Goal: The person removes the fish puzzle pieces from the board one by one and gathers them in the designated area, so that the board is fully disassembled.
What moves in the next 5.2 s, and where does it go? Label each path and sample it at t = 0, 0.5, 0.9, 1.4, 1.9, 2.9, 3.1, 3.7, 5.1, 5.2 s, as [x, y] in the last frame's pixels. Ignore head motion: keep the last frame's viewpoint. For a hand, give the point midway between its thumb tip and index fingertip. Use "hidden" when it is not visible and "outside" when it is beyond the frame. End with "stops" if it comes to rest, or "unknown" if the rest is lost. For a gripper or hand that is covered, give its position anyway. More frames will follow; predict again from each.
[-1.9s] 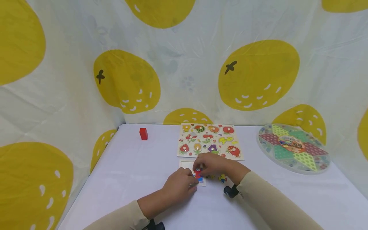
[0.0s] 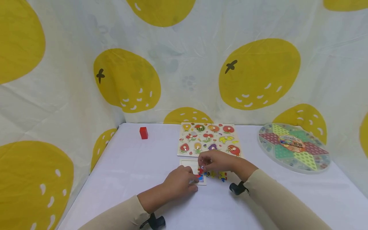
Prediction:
red puzzle piece with dark blue edge: [201, 171] [217, 171] [228, 175] [234, 178] stops
left hand: [202, 188] [203, 188] [203, 188] [203, 189] [201, 189] [190, 189] [187, 189] [184, 191] stops
right hand: [205, 170] [219, 170] [228, 173] [235, 176] [234, 175] [201, 173] [192, 175] [188, 178] stops

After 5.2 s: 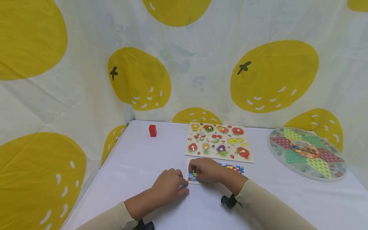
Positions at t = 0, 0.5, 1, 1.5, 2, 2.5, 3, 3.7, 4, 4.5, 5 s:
light blue corner puzzle piece: [193, 176] [193, 175] [195, 174] [212, 176] [220, 185] [219, 187] stops
right hand: [196, 178] [197, 174] [200, 171] [216, 173] [222, 182] [220, 186] [220, 186] [206, 178] [202, 180] stops

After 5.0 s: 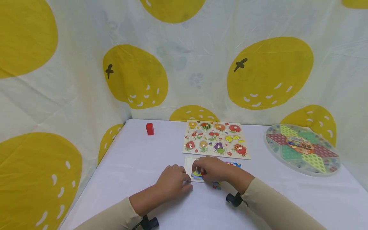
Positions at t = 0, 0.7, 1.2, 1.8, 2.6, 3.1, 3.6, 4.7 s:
yellow and blue puzzle piece: [197, 175] [197, 174] [198, 174] [204, 171] [222, 178] [228, 184] stops
right hand: [201, 178] [200, 175] [200, 173] [207, 168] [224, 176] [230, 183] [231, 185] [205, 175]

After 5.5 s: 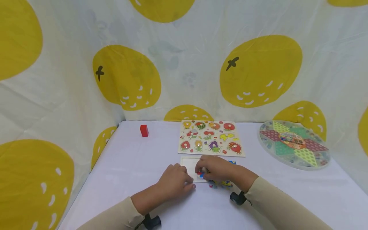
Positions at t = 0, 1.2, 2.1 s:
red and blue corner puzzle piece: [201, 175] [202, 174] [215, 173]
right hand: [203, 177] [203, 175] [217, 174]

